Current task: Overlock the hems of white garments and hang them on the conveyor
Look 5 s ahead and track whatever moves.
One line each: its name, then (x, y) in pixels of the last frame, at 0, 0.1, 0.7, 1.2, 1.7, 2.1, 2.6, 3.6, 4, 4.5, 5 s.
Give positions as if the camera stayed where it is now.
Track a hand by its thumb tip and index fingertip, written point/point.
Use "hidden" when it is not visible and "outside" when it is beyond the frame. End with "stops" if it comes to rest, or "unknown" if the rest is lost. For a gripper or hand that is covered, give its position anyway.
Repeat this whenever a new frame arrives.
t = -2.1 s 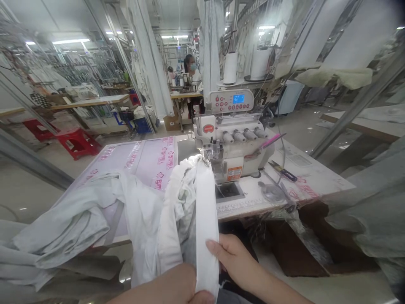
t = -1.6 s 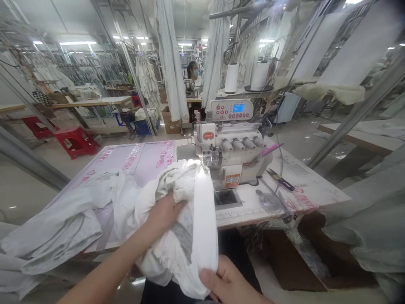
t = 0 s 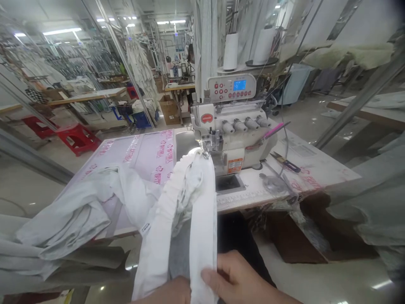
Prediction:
white trousers with elastic waistband: (155, 207) (156, 207) (147, 194) (148, 190) (142, 183) (144, 177) (152, 201) (140, 192) (139, 183) (137, 178) (141, 178)
right hand: (202, 276)/(214, 294) (201, 271)/(215, 284) (210, 257)/(198, 276) (205, 239)/(206, 258) (204, 202)/(202, 216) (200, 173)/(205, 186) (202, 196)/(213, 208) (202, 231)/(200, 250) (202, 190)/(205, 205) (204, 158)/(219, 169) (201, 184)/(210, 199)

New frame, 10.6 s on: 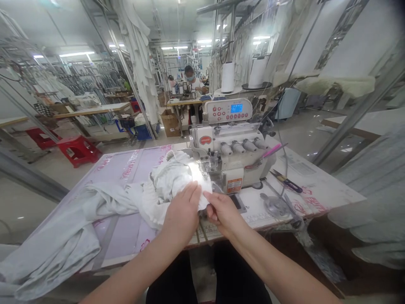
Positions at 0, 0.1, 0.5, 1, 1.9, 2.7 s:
white trousers with elastic waistband: (136, 198) (137, 198) (127, 198) (110, 205) (110, 207) (114, 217)
black and yellow scissors: (287, 182) (287, 182) (289, 182) (286, 180) (225, 206) (280, 216)
left hand: (191, 207)/(200, 188) (191, 202)/(201, 186) (186, 182)/(192, 180) (178, 206)/(179, 184) (163, 227)/(172, 202) (138, 253)/(155, 247)
right hand: (205, 191)/(211, 205) (206, 190)/(211, 205) (273, 186)/(267, 182) (283, 185)/(286, 191) (233, 211)/(237, 207) (199, 216)/(191, 208)

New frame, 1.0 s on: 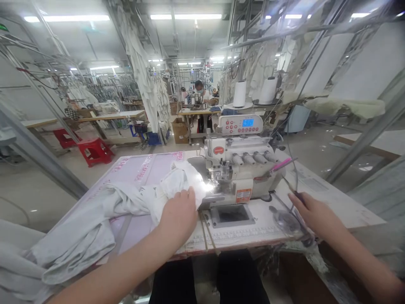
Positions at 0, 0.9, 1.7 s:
white trousers with elastic waistband: (133, 201) (132, 203) (134, 213)
black and yellow scissors: (296, 193) (236, 212) (289, 224)
left hand: (191, 209)/(192, 189) (177, 227)/(185, 205) (154, 248)/(167, 245)
right hand: (293, 198)/(296, 204) (243, 219)/(246, 216) (211, 219)/(203, 211)

